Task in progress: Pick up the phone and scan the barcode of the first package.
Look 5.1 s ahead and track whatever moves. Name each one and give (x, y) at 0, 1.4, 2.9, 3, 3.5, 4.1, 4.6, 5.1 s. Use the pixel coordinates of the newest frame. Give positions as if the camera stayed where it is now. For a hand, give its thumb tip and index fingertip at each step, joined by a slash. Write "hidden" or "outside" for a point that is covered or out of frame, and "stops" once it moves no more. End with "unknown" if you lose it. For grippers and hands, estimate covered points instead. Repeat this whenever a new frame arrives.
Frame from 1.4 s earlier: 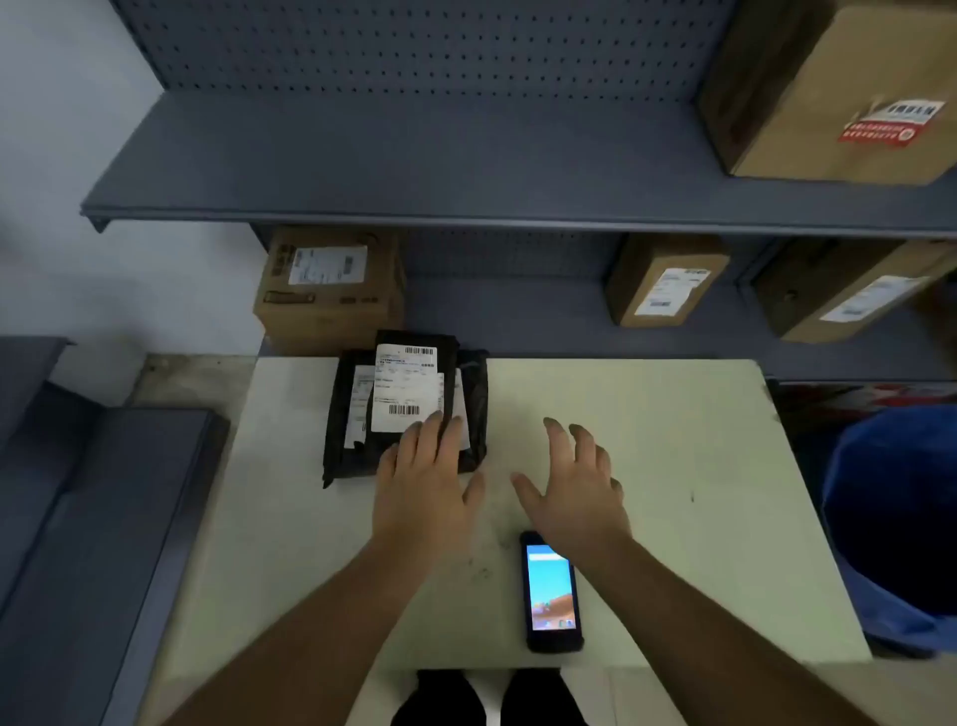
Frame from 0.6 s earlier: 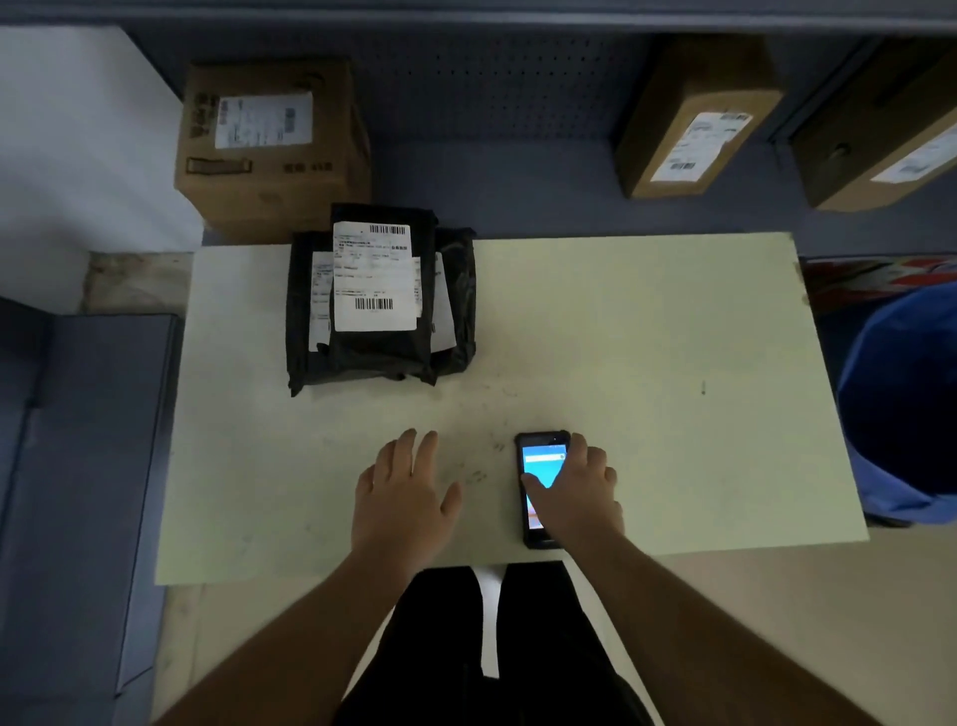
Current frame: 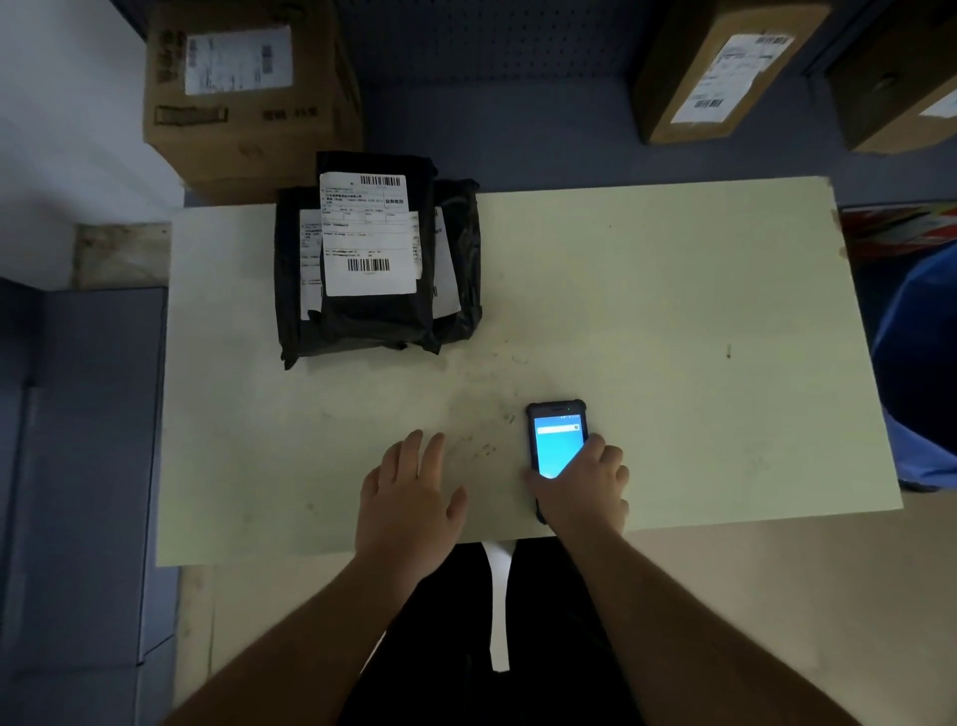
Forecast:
black handheld scanner phone: (561, 460) (557, 441) (570, 418) (572, 416) (582, 406) (559, 425) (549, 420) (544, 421)
black mailer bag with overlapping white labels: (375, 247) (375, 247) (387, 245) (391, 244) (403, 255) (427, 265) (437, 274) (435, 276)
left hand: (462, 480)/(438, 428) (374, 386)/(335, 368) (394, 284)/(364, 286) (397, 288)/(375, 289) (415, 307)/(402, 296) (436, 346)/(404, 311) (440, 358)/(404, 318) (440, 360)/(403, 324)
right hand: (528, 469)/(588, 443) (539, 464)/(576, 435) (542, 441)/(583, 402) (543, 441)/(584, 401) (555, 431)/(592, 395) (530, 450)/(568, 410) (508, 434)/(554, 408) (503, 435)/(552, 412)

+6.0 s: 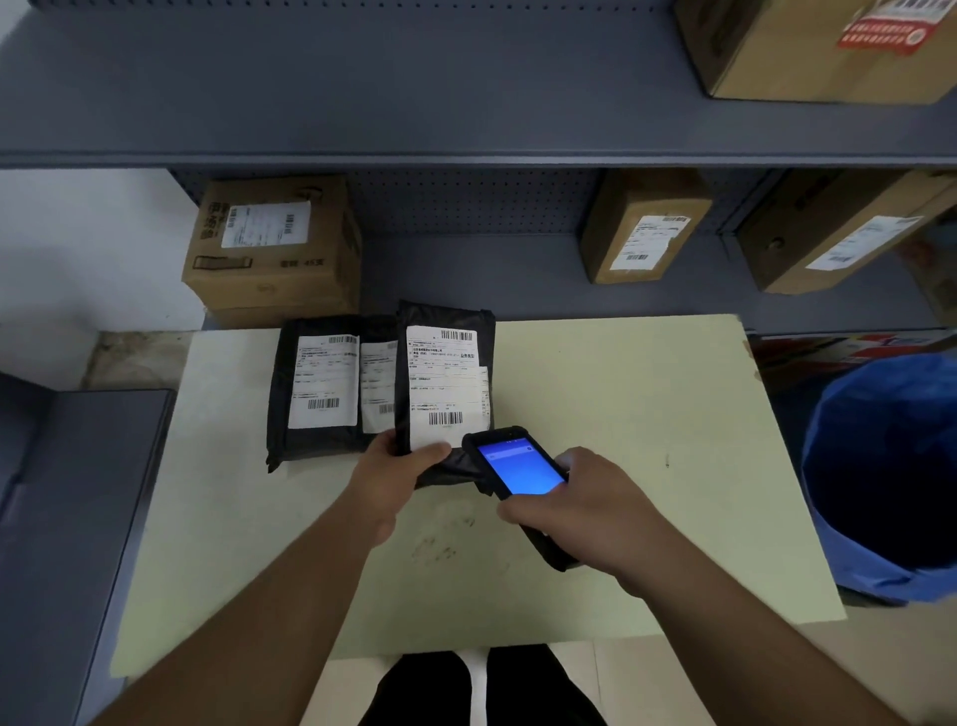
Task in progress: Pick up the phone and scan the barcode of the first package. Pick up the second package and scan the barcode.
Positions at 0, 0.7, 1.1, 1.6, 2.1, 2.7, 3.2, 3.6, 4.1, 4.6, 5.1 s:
black handheld scanner phone: (531, 494) (652, 482) (698, 475) (738, 482) (753, 488) (689, 488) (582, 495) (497, 496) (426, 492) (398, 482) (412, 482)
black mailer bag with overlapping white labels: (446, 391) (542, 395) (585, 380) (629, 374) (653, 373) stops
left hand: (453, 449)/(436, 432) (551, 435)/(538, 440) (601, 416)/(580, 416) (637, 405)/(598, 395) (669, 403)/(633, 403) (598, 404)/(560, 390) (509, 415)/(481, 401) (433, 415)/(408, 400) (304, 418)/(285, 410) (308, 417)/(264, 418) (342, 415)/(296, 423)
right hand: (504, 508)/(539, 491) (629, 487)/(655, 479) (681, 479)/(703, 476) (721, 481)/(741, 480) (735, 488)/(756, 489) (672, 492)/(692, 485) (561, 505)/(589, 495) (471, 511)/(504, 495) (398, 507)/(434, 486) (369, 497)/(405, 474) (389, 494)/(423, 477)

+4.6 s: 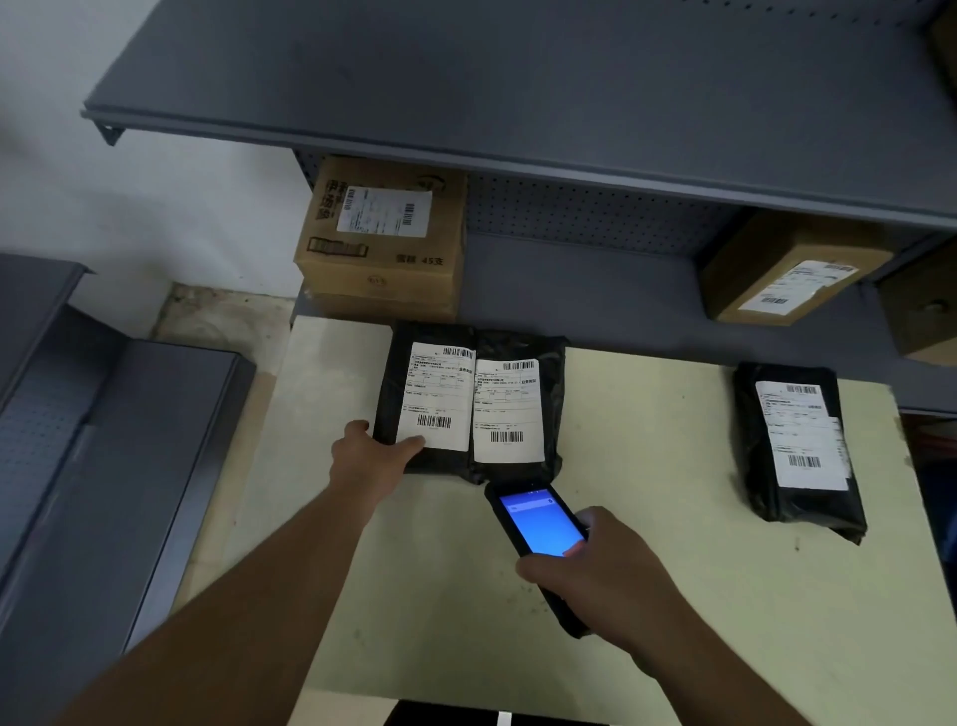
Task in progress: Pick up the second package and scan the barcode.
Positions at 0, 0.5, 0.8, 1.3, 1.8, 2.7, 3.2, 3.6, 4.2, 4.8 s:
black handheld scanner phone: (552, 552) (563, 552) (571, 560) (591, 578) (605, 586) (633, 562) (631, 568) (629, 567) (639, 562) (737, 571)
wide black mailer bag with white label: (428, 401) (431, 399) (441, 395) (434, 405) (432, 404) (496, 351) (523, 373) (524, 383) (535, 384) (622, 406)
left hand: (421, 436)/(367, 425) (454, 439)/(397, 434) (461, 438)/(413, 437) (455, 446)/(396, 448) (435, 453)/(413, 452) (497, 437)/(459, 403) (517, 464)/(478, 423) (518, 471)/(480, 429) (526, 466)/(497, 431) (625, 474)/(587, 450)
right hand: (523, 568)/(555, 541) (539, 564)/(571, 546) (547, 569)/(579, 551) (565, 588)/(596, 568) (581, 602)/(611, 576) (607, 576)/(647, 561) (598, 578)/(635, 561) (599, 573)/(633, 562) (613, 569)/(644, 559) (716, 577)/(738, 568)

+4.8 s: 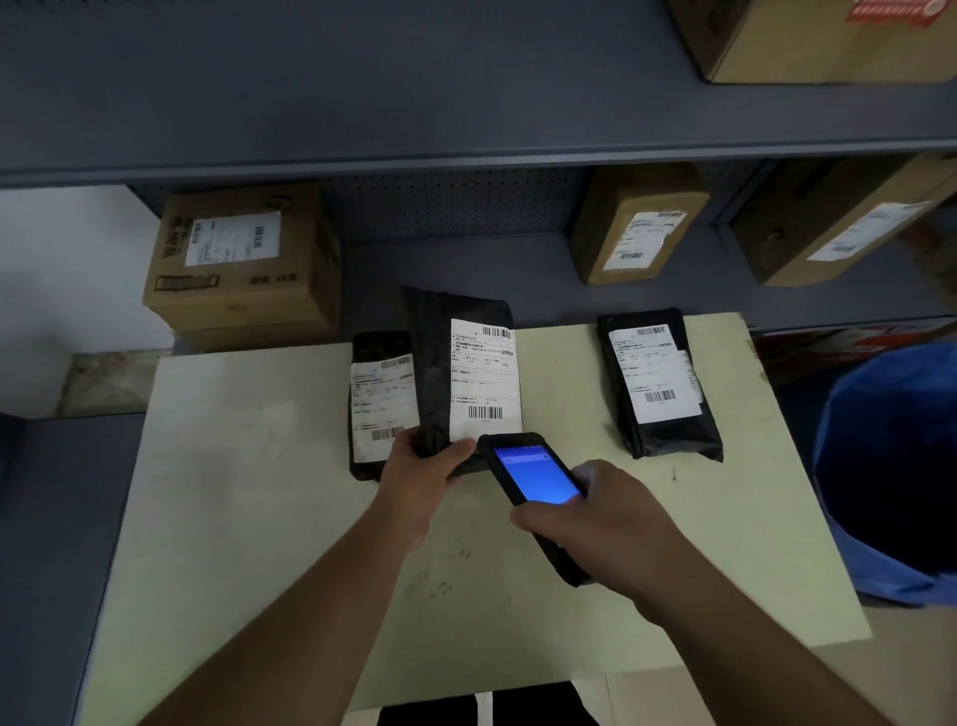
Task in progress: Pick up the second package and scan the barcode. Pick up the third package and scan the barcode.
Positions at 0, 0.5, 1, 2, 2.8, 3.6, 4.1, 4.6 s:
black handheld scanner phone: (546, 504) (625, 497) (677, 499) (676, 502) (515, 510) (483, 498) (501, 490) (511, 495)
wide black mailer bag with white label: (467, 379) (507, 393) (533, 391) (570, 392) (585, 390) stops
black mailer bag with white label: (384, 406) (384, 406) (384, 406) (384, 406) (384, 406) (398, 403) (400, 402) (406, 403)
left hand: (476, 442)/(451, 428) (522, 447)/(513, 437) (551, 435)/(531, 427) (559, 435)/(531, 416) (401, 444)/(384, 423) (420, 438)/(360, 437) (428, 442)/(363, 440) (414, 446)/(373, 433)
right hand: (521, 514)/(554, 503) (603, 505)/(638, 500) (656, 505)/(679, 499) (657, 507)/(685, 505) (491, 523)/(524, 512) (462, 510)/(492, 500) (481, 499)/(509, 494) (491, 502)/(521, 497)

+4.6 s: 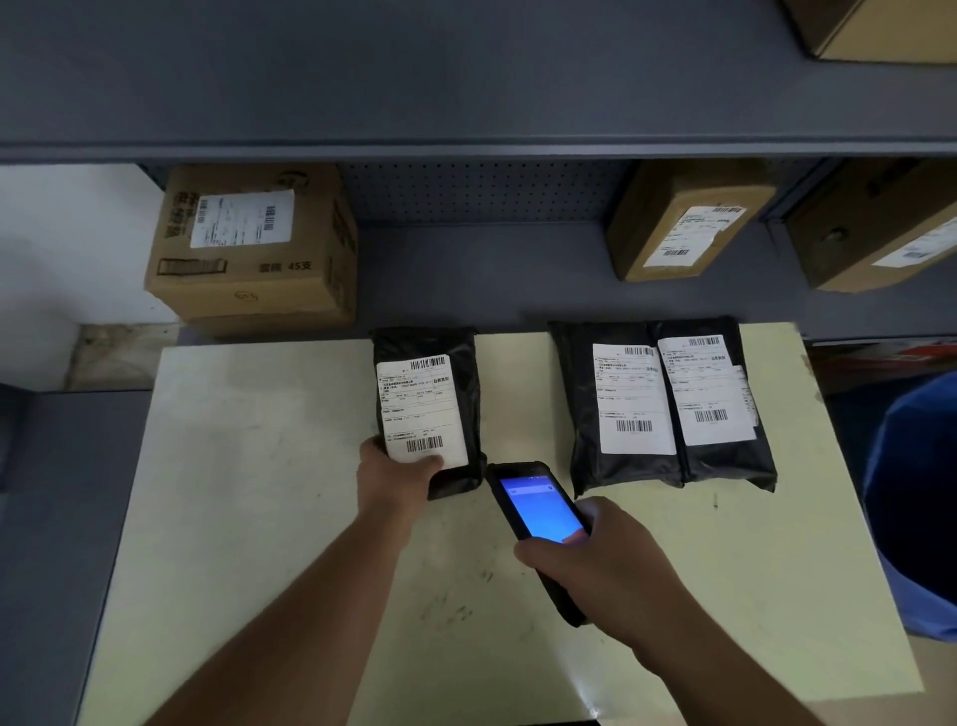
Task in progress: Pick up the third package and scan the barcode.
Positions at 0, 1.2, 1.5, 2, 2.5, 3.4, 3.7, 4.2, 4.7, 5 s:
black handheld scanner phone: (550, 539) (528, 630) (516, 651) (514, 658) (527, 647) (780, 617) (849, 598) (920, 590) (904, 599) (870, 613)
black mailer bag with white label: (428, 412) (433, 426) (428, 432) (431, 427) (432, 426) (597, 404) (655, 396) (691, 389) (686, 390) (696, 396)
left hand: (435, 460)/(391, 442) (429, 507)/(404, 469) (423, 515)/(398, 475) (427, 514)/(399, 474) (431, 511)/(403, 468) (610, 475)/(584, 442) (663, 464)/(656, 434) (702, 450)/(699, 428) (700, 444)/(680, 432) (688, 449)/(638, 430)
right hand: (529, 549)/(560, 540) (501, 631)/(546, 603) (489, 648)/(535, 617) (482, 651)/(532, 621) (495, 643)/(541, 611) (720, 607)/(747, 597) (787, 592)/(805, 586) (854, 583)/(857, 579) (834, 586)/(854, 587) (800, 601)/(829, 600)

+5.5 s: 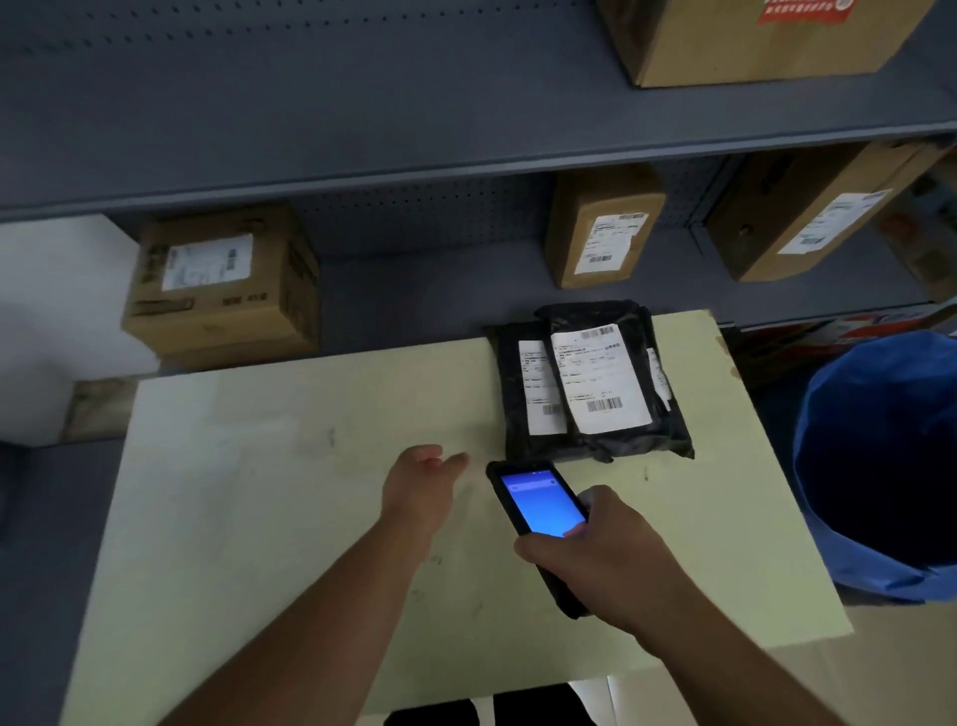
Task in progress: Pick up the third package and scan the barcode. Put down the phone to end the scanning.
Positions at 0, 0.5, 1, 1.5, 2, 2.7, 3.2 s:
black handheld scanner phone: (549, 533) (445, 568) (436, 590) (447, 604) stops
left hand: (462, 449)/(438, 444) (373, 502)/(354, 492) (355, 544)/(346, 526) (344, 568)/(337, 546) (334, 588)/(326, 565) (339, 598)/(335, 573) (363, 563)/(355, 530)
right hand: (523, 544)/(565, 526) (424, 581)/(476, 559) (419, 598)/(466, 578) (427, 610)/(480, 588) (427, 614)/(484, 586) (425, 602)/(484, 572) (445, 533)/(487, 505)

